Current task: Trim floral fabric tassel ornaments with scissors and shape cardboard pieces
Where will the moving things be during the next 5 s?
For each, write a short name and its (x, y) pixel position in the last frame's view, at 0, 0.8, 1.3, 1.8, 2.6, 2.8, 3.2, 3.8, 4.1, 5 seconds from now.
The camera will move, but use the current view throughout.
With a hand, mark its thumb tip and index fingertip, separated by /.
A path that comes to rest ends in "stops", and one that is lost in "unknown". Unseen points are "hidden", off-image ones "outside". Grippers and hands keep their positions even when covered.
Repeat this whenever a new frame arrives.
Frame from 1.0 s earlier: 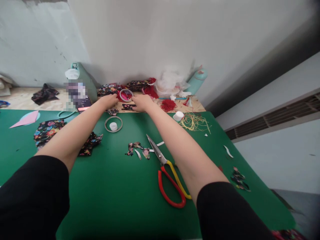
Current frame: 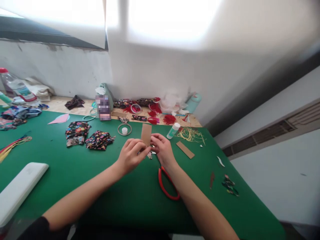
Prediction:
large scissors with red and yellow handles: (165, 177) (165, 177) (164, 163) (164, 165) (165, 178) (161, 178) (158, 181) stops
brown cardboard rectangle: (146, 134) (139, 142) (139, 148) (138, 151) (147, 145) (145, 144) (144, 144) (144, 146) (144, 146) (148, 150)
left hand: (146, 153)/(152, 152) (139, 150)/(138, 143) (136, 146)/(132, 143) (139, 145)/(136, 140) (146, 146)/(142, 140) (145, 144)/(140, 139) (144, 144)/(139, 139) (144, 146)/(139, 142) (144, 146)/(139, 142) (147, 149)/(142, 146)
right hand: (151, 137)/(150, 137) (150, 146)/(146, 140) (166, 174)/(169, 170) (171, 176)/(173, 170) (162, 180)/(158, 183) (159, 180)/(156, 186) (156, 182)/(152, 192) (153, 181)/(149, 192) (153, 180)/(150, 193) (145, 187)/(151, 190)

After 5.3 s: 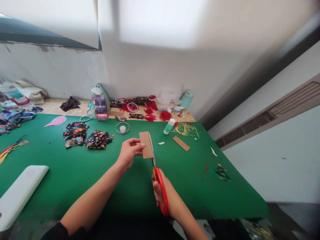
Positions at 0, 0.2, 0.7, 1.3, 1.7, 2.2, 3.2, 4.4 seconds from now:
large scissors with red and yellow handles: (156, 171) (157, 170) (158, 170) (159, 167) (162, 169) (164, 168) hidden (161, 176)
left hand: (147, 144)/(142, 142) (148, 146)/(143, 143) (149, 148)/(144, 144) (146, 145)/(146, 144) (139, 142)/(144, 139) (147, 147)/(144, 136) (143, 147)/(143, 136) (145, 148)/(145, 139)
right hand: (150, 181)/(152, 180) (156, 179)/(151, 180) (150, 172)/(153, 179) (151, 168)/(155, 177) (158, 169)/(158, 182) (167, 170)/(159, 181) unknown

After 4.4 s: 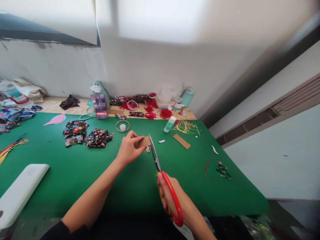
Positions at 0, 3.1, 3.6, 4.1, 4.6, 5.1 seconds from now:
brown cardboard rectangle: (143, 142) (142, 142) (142, 142) (143, 144) (141, 141) (140, 132)
left hand: (145, 146)/(145, 137) (145, 146)/(144, 138) (144, 146)/(143, 138) (145, 148)/(145, 139) (142, 141)/(144, 146) (141, 139)/(144, 135)
right hand: (157, 174)/(159, 189) (150, 196)/(161, 188) (145, 193)/(160, 189) (149, 196)/(159, 188) (153, 175)/(161, 184) (171, 181)/(158, 179)

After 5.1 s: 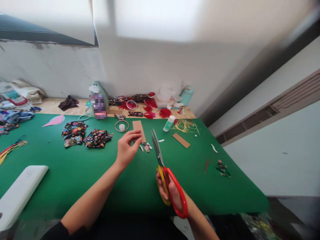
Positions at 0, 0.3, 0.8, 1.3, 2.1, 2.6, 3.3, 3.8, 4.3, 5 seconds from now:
large scissors with red and yellow handles: (163, 170) (160, 172) (159, 172) (157, 173) (155, 171) (156, 172) (156, 172) (158, 170) stops
brown cardboard rectangle: (139, 131) (142, 132) (141, 134) (141, 135) (142, 136) (143, 136) (143, 136) (146, 140) stops
left hand: (140, 139)/(143, 134) (143, 139)/(138, 133) (143, 139)/(138, 137) (144, 141)/(137, 139) (143, 138)/(139, 140) (144, 140)/(139, 142) (144, 140)/(139, 142) (148, 143)/(143, 145) stops
right hand: (171, 181)/(157, 178) (172, 179)/(155, 183) (169, 185)/(151, 180) (145, 199)/(154, 187) (162, 190)/(149, 181) (139, 193)/(154, 184) (139, 185)/(155, 184) (157, 191)/(153, 182) (140, 187)/(152, 181) (141, 180)/(152, 182)

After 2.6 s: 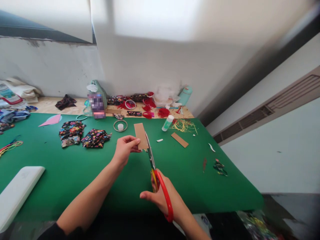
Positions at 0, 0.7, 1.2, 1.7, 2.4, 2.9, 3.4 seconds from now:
right hand: (138, 193)/(153, 184) (138, 185)/(154, 184) (156, 191)/(152, 181) (139, 187)/(151, 181) (140, 180)/(151, 182) (166, 181)/(147, 175) (163, 191)/(148, 180)

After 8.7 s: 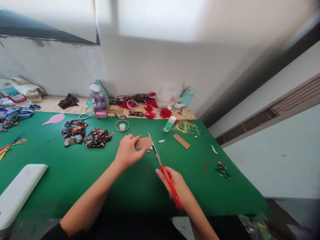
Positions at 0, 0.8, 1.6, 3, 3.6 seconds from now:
large scissors with red and yellow handles: (163, 169) (152, 128) (143, 122) stops
brown cardboard rectangle: (144, 143) (139, 140) (139, 139) (127, 130) (126, 129)
brown cardboard rectangle: (182, 141) (182, 141) (182, 141) (149, 144) (128, 161)
pile of floral fabric scraps: (150, 149) (150, 149) (150, 149) (154, 153) (190, 157)
left hand: (147, 147)/(141, 137) (141, 143)/(134, 137) (141, 142)/(133, 135) (129, 132)/(121, 126) (128, 131)/(120, 125)
right hand: (156, 169)/(163, 179) (153, 132)/(157, 130) (153, 126)/(154, 125) (150, 144)/(150, 144) (131, 160)/(128, 148)

